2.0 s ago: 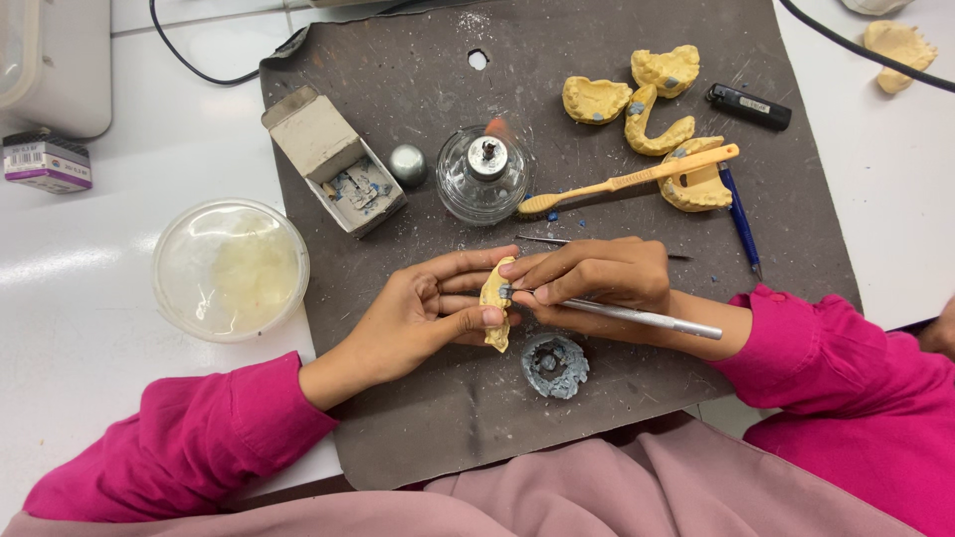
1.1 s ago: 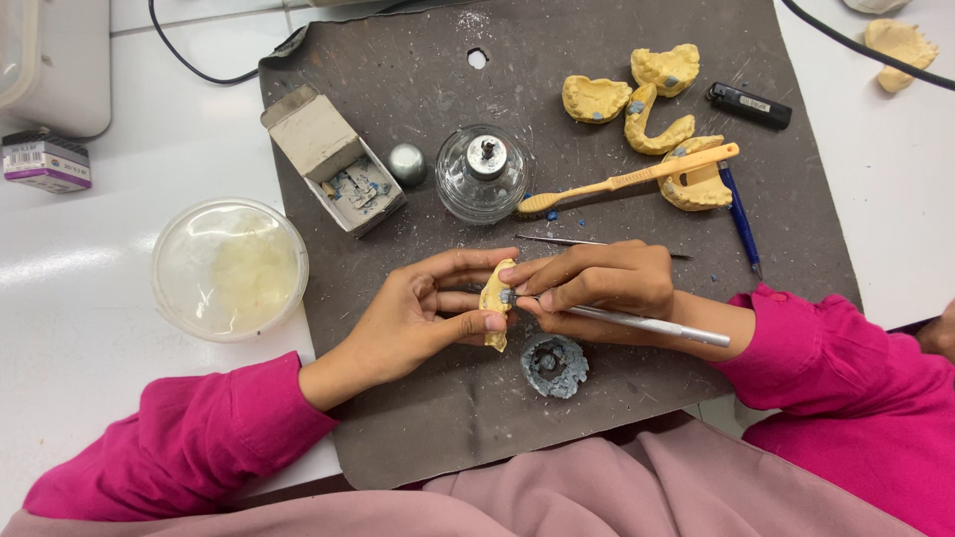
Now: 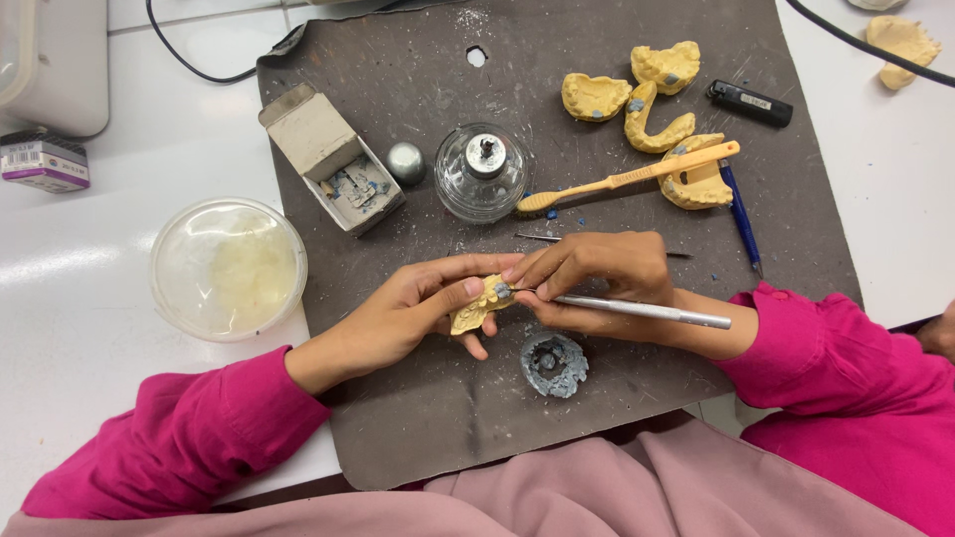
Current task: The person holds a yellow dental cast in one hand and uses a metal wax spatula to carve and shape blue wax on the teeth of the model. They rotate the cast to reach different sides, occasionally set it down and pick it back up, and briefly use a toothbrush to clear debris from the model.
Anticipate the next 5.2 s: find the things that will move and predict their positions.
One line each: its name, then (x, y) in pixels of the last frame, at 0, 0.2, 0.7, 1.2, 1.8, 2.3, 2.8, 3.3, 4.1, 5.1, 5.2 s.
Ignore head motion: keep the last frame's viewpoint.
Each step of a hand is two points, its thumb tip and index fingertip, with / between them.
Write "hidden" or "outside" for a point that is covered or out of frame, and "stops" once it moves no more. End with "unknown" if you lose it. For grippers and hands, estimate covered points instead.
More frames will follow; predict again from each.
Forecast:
yellow partial dental cast with blue wax: (482, 303) (481, 298) (477, 286) (439, 249) (450, 258) (458, 259) (486, 289) (489, 282) (490, 282) (483, 283) (482, 283)
silver craft knife: (624, 306) (625, 301) (653, 251) (580, 247) (578, 323) stops
thin double-ended metal wax spatula: (601, 245) (601, 245) (601, 245) (601, 245) (608, 215) (604, 264) (641, 273) (604, 216) (599, 213) (613, 225) (619, 242)
left hand: (478, 284)/(518, 262) (481, 275)/(524, 258) (483, 293)/(498, 268) (453, 266)/(440, 226) (466, 276)/(460, 230) (473, 276)/(471, 231) (498, 310)/(501, 270) (483, 296)/(488, 264) (476, 288)/(490, 261) (484, 295)/(484, 266) (485, 294)/(483, 267)
right hand: (529, 301)/(549, 293) (529, 296)/(553, 292) (572, 249)/(602, 267) (562, 269)/(580, 237) (591, 224)/(600, 197) (555, 276)/(550, 264) (550, 279)/(546, 264) (540, 255)/(562, 234) (538, 256)/(555, 235) (539, 251)/(562, 232) (535, 267)/(560, 251)

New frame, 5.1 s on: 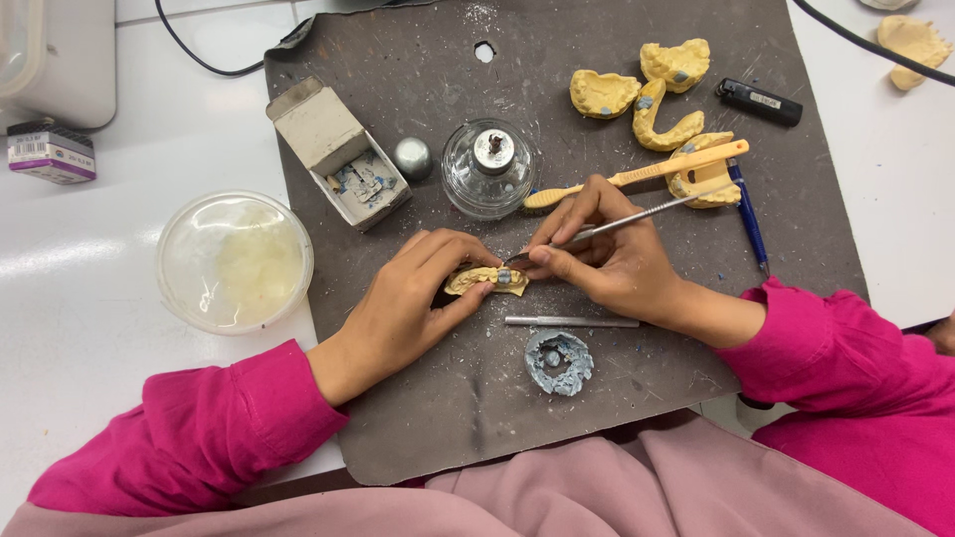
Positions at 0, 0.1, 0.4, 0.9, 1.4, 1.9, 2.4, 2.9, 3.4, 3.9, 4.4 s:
thin double-ended metal wax spatula: (619, 224) (624, 240) (625, 240) (625, 240) (628, 258) (627, 263) (623, 268) (618, 266) (613, 262) (615, 231) (617, 262)
right hand: (544, 249)/(567, 230) (539, 265)/(565, 249) (539, 264)/(564, 248) (539, 269)/(566, 251) (538, 276)/(561, 264) (535, 278)/(562, 271) (536, 281)/(561, 274) (533, 279)/(556, 273) (530, 277)/(552, 271) (536, 262)/(560, 247) (532, 281)/(555, 273)

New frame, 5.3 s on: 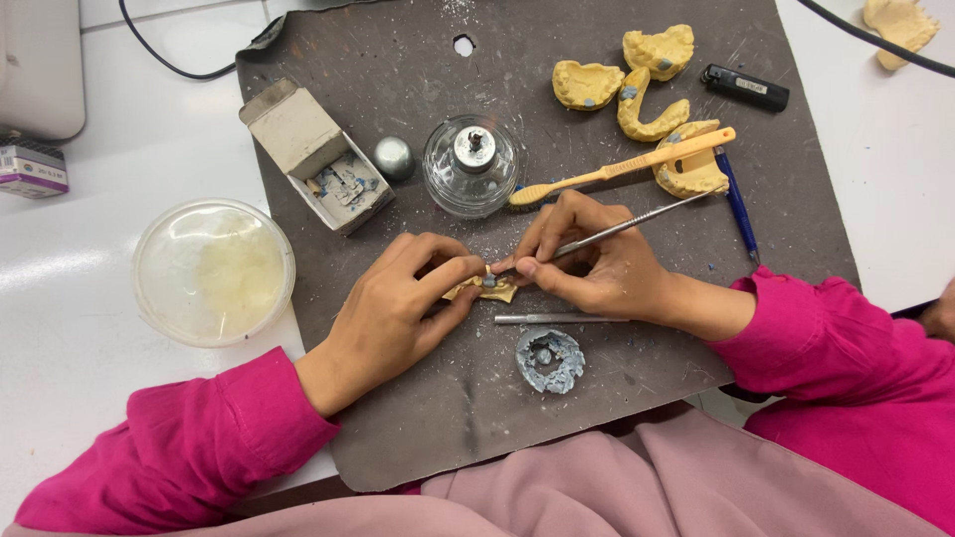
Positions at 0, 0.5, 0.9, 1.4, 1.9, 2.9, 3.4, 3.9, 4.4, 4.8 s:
yellow partial dental cast with blue wax: (477, 288) (481, 276) (473, 286) (478, 282) (500, 253) (499, 258) stops
thin double-ended metal wax spatula: (607, 233) (602, 188) (614, 187) (624, 312) (620, 291) (600, 318) (605, 316) (641, 284) (643, 286) (641, 305)
left hand: (472, 296)/(479, 268) (464, 290)/(470, 273) (470, 327)/(480, 229) (520, 341)/(469, 250) (499, 272)/(510, 229) (504, 277)/(518, 239) (505, 277)/(520, 237) (507, 277)/(520, 215) (508, 276)/(520, 210) (507, 279)/(515, 221)
right hand: (528, 264)/(549, 254) (537, 219)/(557, 203) (548, 218)/(564, 194) (542, 296)/(570, 285) (543, 271)/(565, 265) (532, 288)/(559, 292) (534, 293)/(560, 296) (553, 274)/(584, 273) stops

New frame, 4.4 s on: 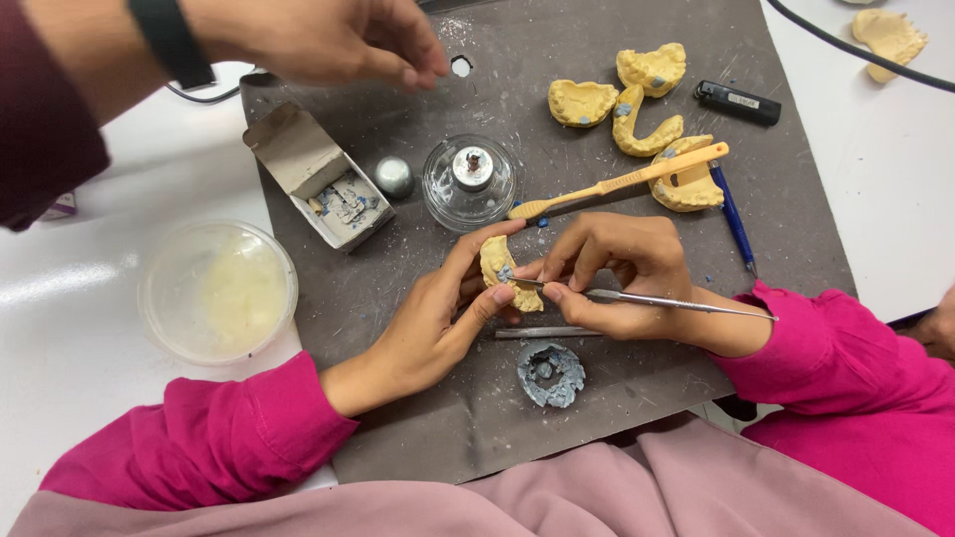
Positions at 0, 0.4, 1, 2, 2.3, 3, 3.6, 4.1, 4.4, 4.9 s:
yellow partial dental cast with blue wax: (507, 276) (504, 275) (494, 268) (486, 263) (493, 262) (508, 276) (504, 281) (495, 278) (492, 269) (483, 275)
thin double-ended metal wax spatula: (642, 298) (640, 317) (684, 283) (767, 135) (740, 167) (654, 263) (648, 277) stops
left hand: (508, 290)/(519, 224) (507, 292)/(515, 235) (491, 273)/(506, 221) (478, 277)/(506, 221) (491, 279)/(508, 223) (507, 295)/(519, 223) (505, 294)/(517, 221) (498, 280)/(522, 231) (498, 283)/(518, 234) (504, 287)/(517, 249)
right hand: (554, 289)/(583, 290) (549, 291)/(579, 292) (598, 231)/(625, 234) (710, 84)/(729, 96) (675, 118)/(694, 115) (547, 275)/(565, 259) (541, 281)/(558, 268) (543, 275)/(565, 259) (542, 278)/(557, 265) (539, 283)/(558, 268)

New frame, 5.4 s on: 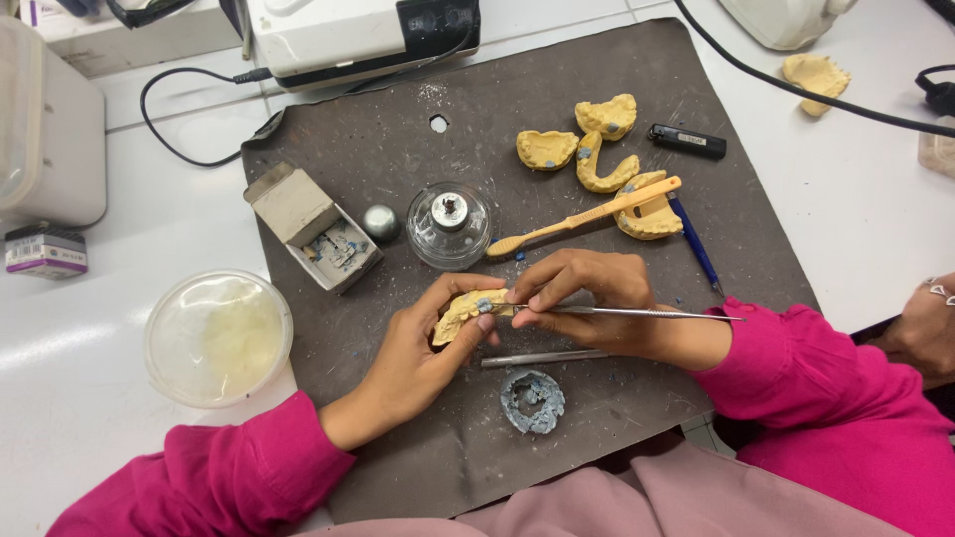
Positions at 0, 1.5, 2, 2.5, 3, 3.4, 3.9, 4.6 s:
thin double-ended metal wax spatula: (619, 312) (621, 321) (617, 336) (614, 342) (620, 344) (617, 346) (621, 341) (621, 351)
right hand: (521, 321)/(541, 301) (532, 306)/(553, 298) (531, 311)/(552, 310) (527, 324)/(542, 319) (530, 320)/(549, 319) stops

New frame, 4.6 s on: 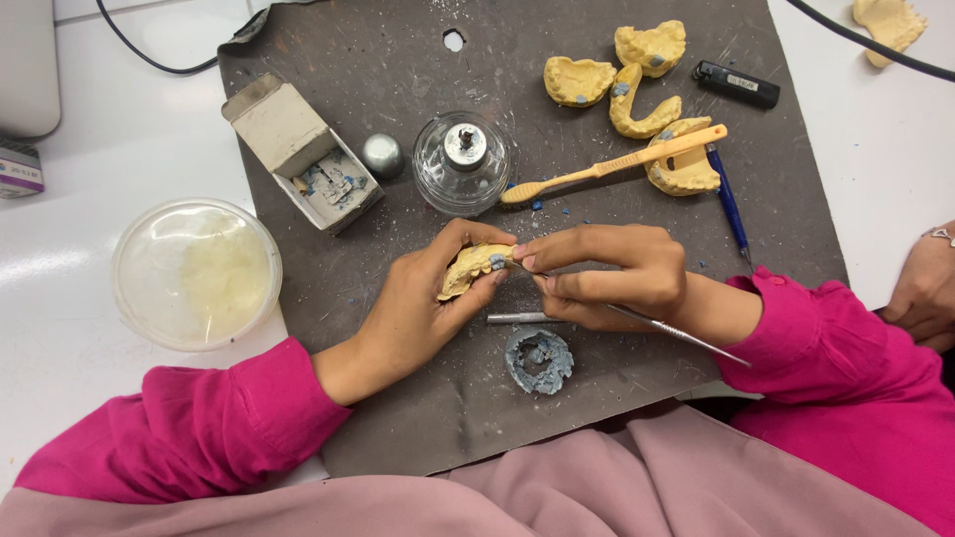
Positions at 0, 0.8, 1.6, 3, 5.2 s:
thin double-ended metal wax spatula: (631, 313) (638, 313) (640, 309) (659, 278) (620, 248)
left hand: (498, 279)/(501, 242) (500, 279)/(504, 243) (502, 278)/(505, 244) (502, 284)/(509, 243) outside
right hand: (541, 282)/(558, 282) (542, 279)/(562, 283) (543, 280)/(566, 283) (561, 252)/(542, 233) (516, 262)/(506, 231)

